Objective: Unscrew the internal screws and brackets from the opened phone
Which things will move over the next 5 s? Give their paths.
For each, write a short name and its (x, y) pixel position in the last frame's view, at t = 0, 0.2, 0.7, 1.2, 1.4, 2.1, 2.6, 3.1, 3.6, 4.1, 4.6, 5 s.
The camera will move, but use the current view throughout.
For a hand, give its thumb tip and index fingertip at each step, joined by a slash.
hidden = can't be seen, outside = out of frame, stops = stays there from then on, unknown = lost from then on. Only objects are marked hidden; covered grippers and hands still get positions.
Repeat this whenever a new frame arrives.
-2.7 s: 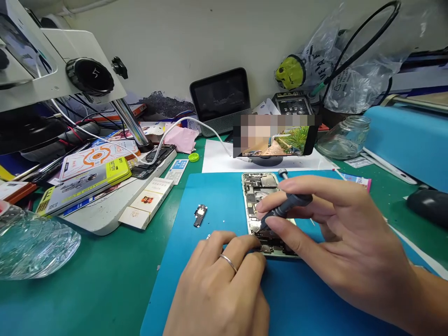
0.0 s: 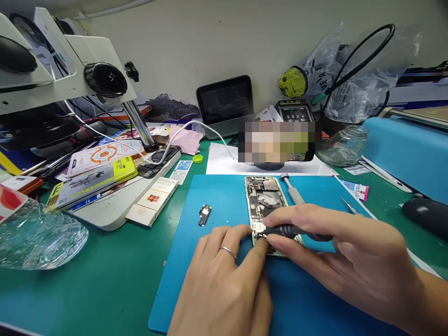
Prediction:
dark gray precision screwdriver: (294, 231) (292, 228) (297, 225) (308, 219) (309, 216) (303, 215) (298, 210) stops
left hand: (241, 258)/(270, 240) (250, 263)/(270, 243) (252, 263)/(266, 237) (260, 263)/(264, 235) (254, 262)/(263, 234) (258, 265)/(260, 230) (255, 263)/(262, 231) (254, 264)/(261, 234) (254, 263)/(264, 239) (255, 262)/(265, 238) (257, 262)/(266, 238) (251, 261)/(267, 238)
right hand: (265, 230)/(274, 230) (266, 231)/(274, 230) (264, 229)/(280, 220) (274, 217)/(301, 211) (275, 215)/(301, 206) (276, 220)/(286, 197) (278, 216)/(280, 197) (284, 216)/(286, 192) (282, 213)/(288, 193) (277, 210)/(281, 193) (276, 212)/(282, 193) (277, 212)/(285, 193)

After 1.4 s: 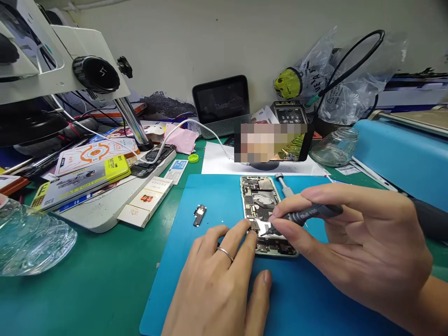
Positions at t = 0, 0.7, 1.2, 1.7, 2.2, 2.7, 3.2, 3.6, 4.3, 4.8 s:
dark gray precision screwdriver: (302, 215) (297, 214) (291, 209) (293, 207) (294, 208) (293, 207) stops
right hand: (270, 214)/(295, 205) (270, 219)/(280, 197) (272, 215)/(274, 196) (278, 215)/(280, 191) (276, 213)/(283, 192) (271, 209)/(275, 193) stops

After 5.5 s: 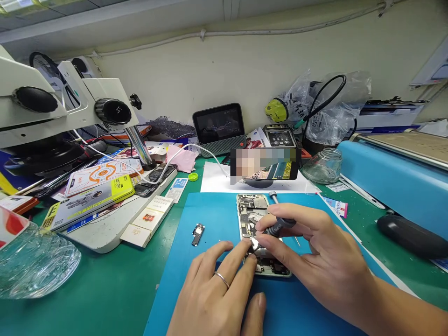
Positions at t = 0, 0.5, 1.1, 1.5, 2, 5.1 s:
right hand: (262, 230)/(261, 214) (263, 231)/(263, 215) (260, 231)/(260, 223) (263, 232)/(263, 217) (260, 233)/(260, 216) (273, 226)/(260, 206)

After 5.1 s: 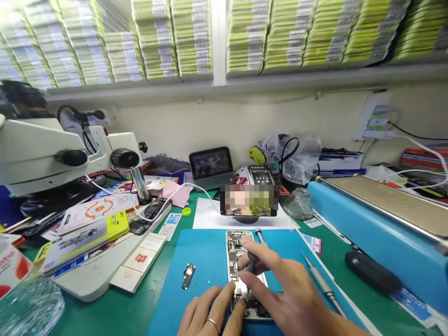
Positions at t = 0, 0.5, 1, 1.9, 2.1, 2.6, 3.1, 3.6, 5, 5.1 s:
dark gray precision screwdriver: (250, 267) (251, 256) (251, 256) (250, 257) (248, 260) (246, 259) (249, 255) (252, 251) (252, 265) (243, 264)
right hand: (249, 261)/(237, 244) (243, 255)/(236, 233) (238, 254)/(238, 237) (225, 258)/(235, 219) (233, 263)/(236, 237) (232, 261)/(237, 244) (231, 259)/(237, 231) (237, 249)/(242, 227) (234, 266)/(231, 245) (229, 270)/(226, 243)

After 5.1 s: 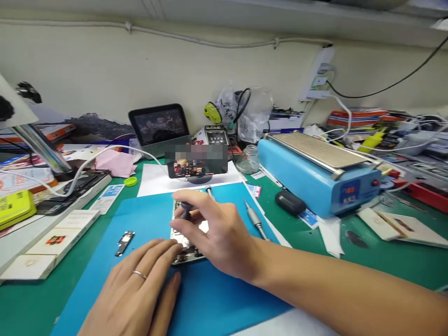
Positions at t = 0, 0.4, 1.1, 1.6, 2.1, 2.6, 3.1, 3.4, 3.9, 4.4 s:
dark gray precision screwdriver: (185, 215) (193, 207) (184, 203) (175, 218) (171, 239) (167, 242) (165, 242) (169, 235) (173, 225) (178, 224)
left hand: (172, 273)/(182, 243) (179, 276)/(190, 245) (148, 265)/(164, 246) (136, 267)/(160, 255) (136, 269)/(163, 269) (139, 274)/(158, 283) (143, 279)/(158, 290) (147, 271)/(163, 279) (159, 265)/(169, 275) (156, 262)/(166, 282)
right hand: (169, 223)/(166, 199) (176, 211)/(173, 191) (178, 209)/(169, 178) (177, 222)/(153, 191) (159, 251)/(153, 232) (151, 264)/(137, 235) (158, 253)/(133, 221) (166, 243)/(137, 202) (162, 239)/(161, 202) (163, 237)/(172, 205)

